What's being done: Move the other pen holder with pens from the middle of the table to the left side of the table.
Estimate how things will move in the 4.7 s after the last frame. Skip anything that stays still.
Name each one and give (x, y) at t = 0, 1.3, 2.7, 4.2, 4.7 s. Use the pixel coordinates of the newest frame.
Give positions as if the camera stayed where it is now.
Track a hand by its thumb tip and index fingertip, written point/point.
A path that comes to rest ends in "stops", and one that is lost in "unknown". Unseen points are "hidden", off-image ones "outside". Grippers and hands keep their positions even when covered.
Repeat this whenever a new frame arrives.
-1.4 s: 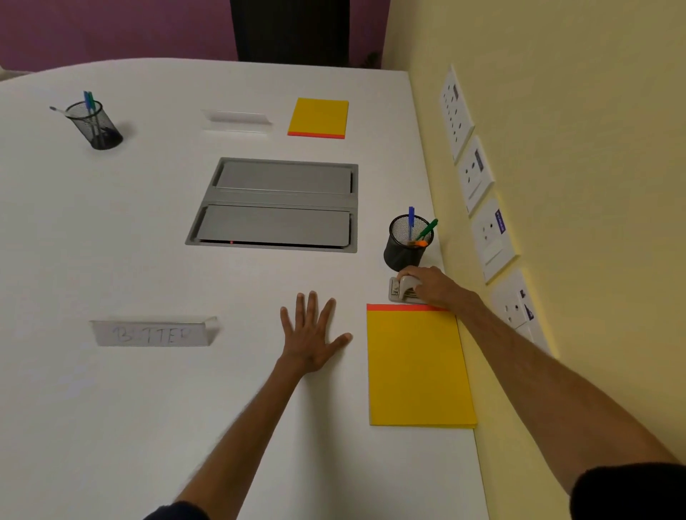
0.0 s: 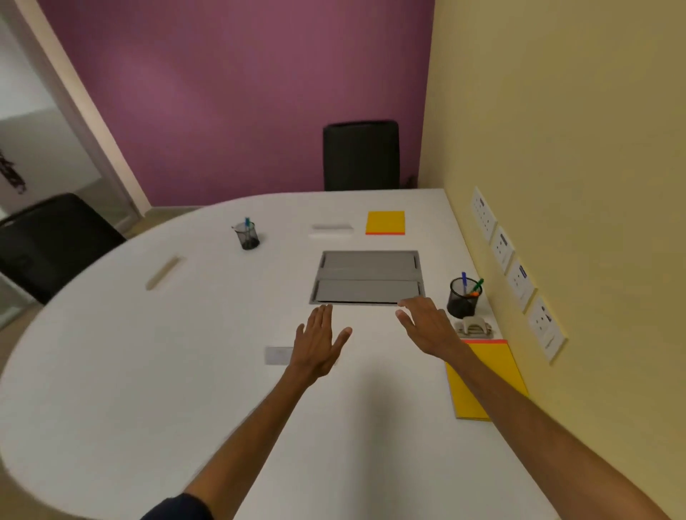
left hand: (347, 327)/(327, 305) outside outside outside outside
right hand: (402, 311)/(401, 304) outside outside outside (4, 190)/(17, 185)

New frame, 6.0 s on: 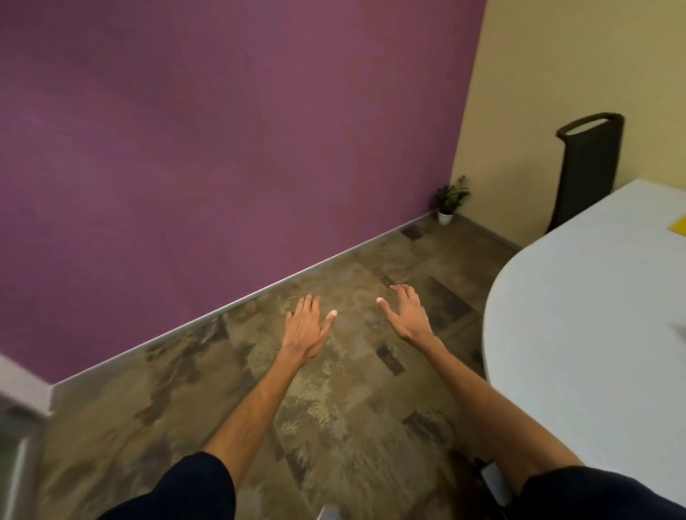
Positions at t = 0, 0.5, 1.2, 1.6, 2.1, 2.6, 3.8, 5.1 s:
black mesh pen holder with white and blue pens: hidden outside outside outside outside outside outside (555, 167)
left hand: (333, 312)/(317, 298) (397, 242)/(389, 235) (502, 244)/(497, 238) (579, 259)/(580, 251) (643, 295)/(661, 287) outside outside (541, 157)/(545, 155)
right hand: (380, 299)/(392, 289) (453, 251)/(467, 253) (559, 259)/(575, 268) (650, 282)/(673, 297) outside outside outside (542, 154)/(566, 152)

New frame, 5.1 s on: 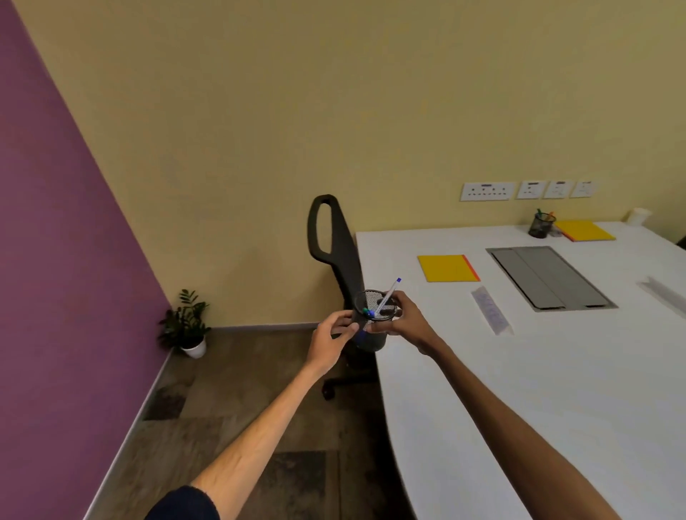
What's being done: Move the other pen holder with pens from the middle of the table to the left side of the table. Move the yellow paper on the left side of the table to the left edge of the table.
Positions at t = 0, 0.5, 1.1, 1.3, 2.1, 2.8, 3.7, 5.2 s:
black mesh pen holder with white and blue pens: (373, 321) (278, 256) (287, 187) (297, 180) (347, 177) (415, 189) (467, 217) (489, 226)
left hand: (358, 325)/(354, 314) (262, 260)/(260, 252) (274, 187)/(274, 187) (284, 180)/(285, 180) (333, 181)/(339, 174) (407, 192)/(415, 187) (453, 231)/(461, 228) (460, 237)/(467, 232)
right hand: (366, 329)/(380, 301) (267, 258)/(286, 236) (278, 182)/(293, 173) (288, 175)/(302, 167) (338, 168)/(353, 167) (407, 185)/(426, 183) (458, 214)/(477, 215) (481, 227)/(504, 232)

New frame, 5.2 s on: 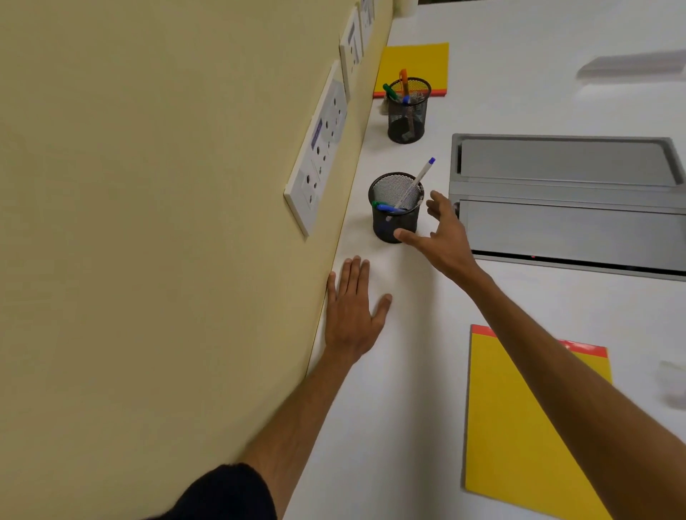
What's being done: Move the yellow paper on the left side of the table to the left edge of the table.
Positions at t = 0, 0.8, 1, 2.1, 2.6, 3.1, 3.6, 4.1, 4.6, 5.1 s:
yellow paper pad with red strip: (533, 423) (533, 423) (533, 423) (548, 450) (502, 447) (378, 433) (368, 436) (351, 434) (350, 439) (356, 486)
left hand: (386, 293)/(363, 262) (388, 342)/(380, 315) (444, 383)/(427, 368) (508, 483)/(471, 451) (475, 441)/(405, 391) (371, 443)/(319, 377) (364, 455)/(347, 404) (363, 429)/(348, 380) (356, 427)/(337, 386) (360, 458)/(342, 398)
right hand: (395, 231)/(432, 193) (560, 388)/(573, 357) (567, 433)/(598, 396) (586, 511)/(628, 490) (551, 513)/(557, 449) (389, 471)/(434, 422) (384, 467)/(430, 426) (371, 460)/(417, 419) (369, 442)/(401, 385) (389, 439)/(400, 391)

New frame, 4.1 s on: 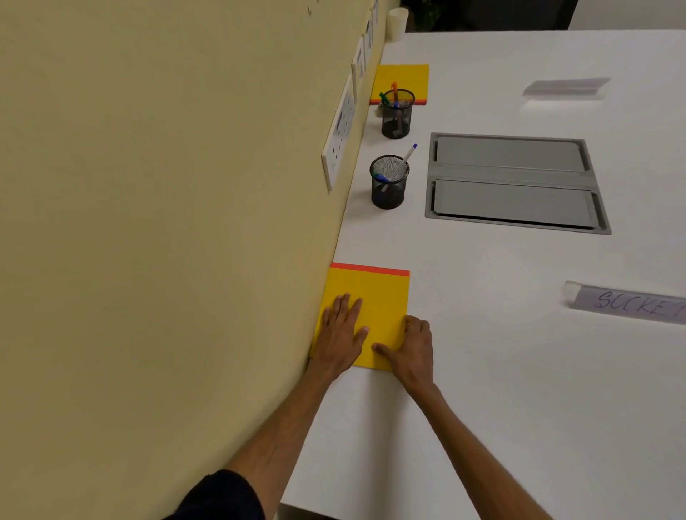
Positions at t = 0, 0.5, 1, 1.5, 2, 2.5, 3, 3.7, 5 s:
yellow paper pad with red strip: (362, 316) (362, 315) (369, 330) (369, 330) (369, 330) (369, 330) (369, 330) hidden hidden
left hand: (368, 324)/(356, 296) (363, 325)/(347, 305) (369, 326)/(352, 307) (386, 297)/(361, 262) (425, 240)/(392, 190) (605, 217)/(555, 156) outside unknown
right hand: (373, 345)/(405, 321) (373, 324)/(394, 299) (386, 328)/(393, 300) (416, 280)/(426, 257) (485, 221)/(499, 187) outside unknown

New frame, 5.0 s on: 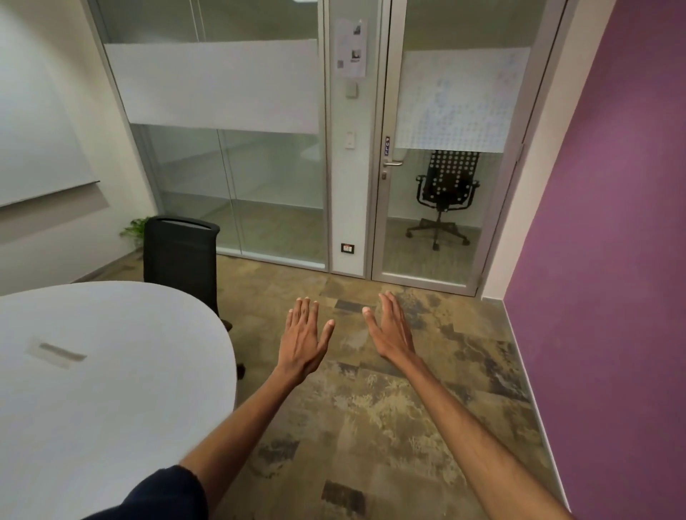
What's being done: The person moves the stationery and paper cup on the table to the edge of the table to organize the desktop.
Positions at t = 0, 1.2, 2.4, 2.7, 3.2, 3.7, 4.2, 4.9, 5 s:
left hand: (331, 318)/(313, 299) (308, 206)/(292, 201) (239, 174)/(225, 173) (219, 174)/(205, 174) (173, 165)/(158, 166) (119, 172)/(102, 174) (74, 175)/(55, 178) outside outside
right hand: (367, 308)/(382, 293) (324, 205)/(329, 200) (250, 170)/(251, 167) (227, 167)/(228, 164) (179, 160)/(179, 159) (124, 166)/(121, 165) (76, 172)/(70, 172) outside outside

